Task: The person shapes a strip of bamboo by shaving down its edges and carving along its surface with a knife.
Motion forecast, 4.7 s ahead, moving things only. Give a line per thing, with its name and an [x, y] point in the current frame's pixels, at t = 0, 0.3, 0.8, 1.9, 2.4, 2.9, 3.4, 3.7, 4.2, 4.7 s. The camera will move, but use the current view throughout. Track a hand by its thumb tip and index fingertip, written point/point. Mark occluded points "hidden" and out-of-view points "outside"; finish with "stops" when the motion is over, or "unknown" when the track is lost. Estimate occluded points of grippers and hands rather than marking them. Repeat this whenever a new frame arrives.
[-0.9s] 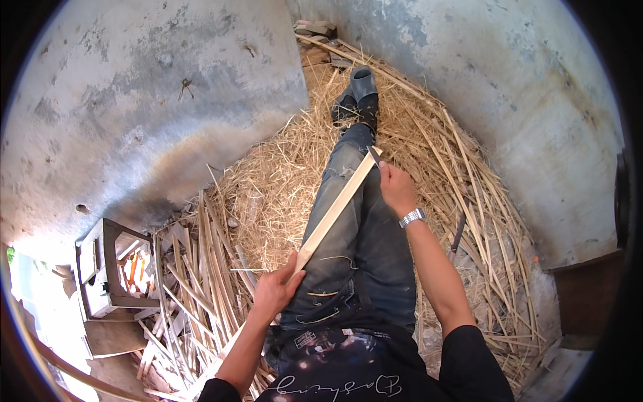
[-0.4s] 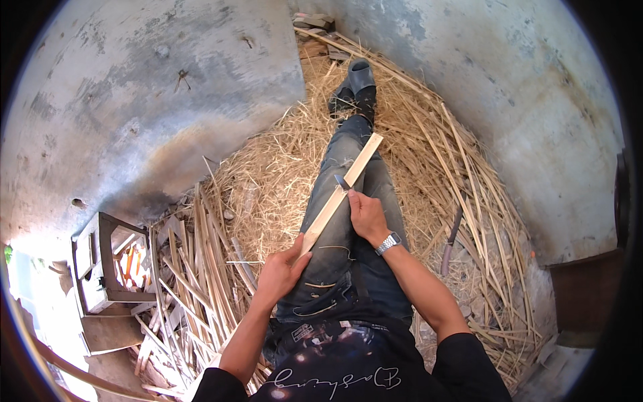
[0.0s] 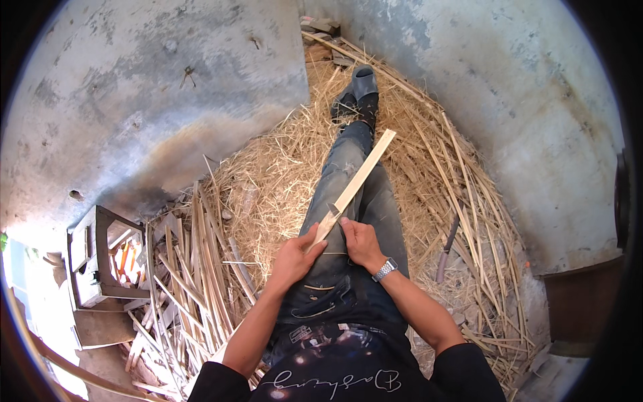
long flat bamboo strip: [333, 215] [329, 218] [324, 219] [326, 226] [329, 226] [336, 223] [331, 227] [331, 227] [331, 222] [329, 227]
small knife with pink handle: [339, 215] [354, 205] [348, 239] [344, 199] [357, 187] [333, 229] [348, 222] [345, 222] [338, 240] [336, 221]
left hand: [324, 245]/[316, 227] [323, 247]/[313, 228] [316, 244]/[312, 229] [304, 254]/[307, 249] [310, 256]/[307, 243] [317, 260]/[312, 244] [324, 262]/[314, 241] [324, 262]/[315, 239] [321, 256]/[314, 238] [318, 251]/[314, 242]
right hand: [344, 219]/[346, 232] [349, 211]/[351, 230] [342, 250]/[353, 252] [348, 204]/[354, 214] [360, 194]/[363, 206] [340, 230]/[344, 241] [337, 230]/[345, 238] [337, 233]/[344, 238] [328, 250]/[336, 249] [342, 223]/[341, 231]

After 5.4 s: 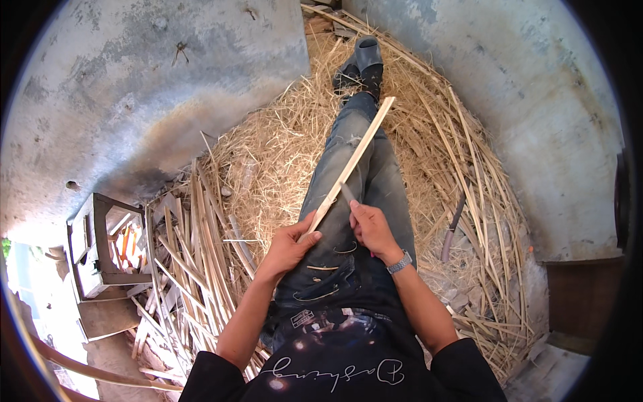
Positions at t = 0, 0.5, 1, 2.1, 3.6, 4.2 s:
long flat bamboo strip: [330, 199] [336, 205] [331, 197] [338, 198] [345, 203] [336, 200]
small knife with pink handle: [351, 198] [349, 199] [391, 204] [338, 199] [362, 203] [352, 174]
left hand: [321, 234]/[319, 218] [333, 239]/[320, 213] [326, 230]/[317, 211] [329, 231]/[322, 218] [341, 235]/[330, 209] [315, 249]/[309, 223]
right hand: [351, 206]/[354, 229] [342, 206]/[350, 210] [379, 209]/[384, 213] [345, 201]/[346, 214] [350, 213]/[351, 221] [358, 175]/[359, 187]

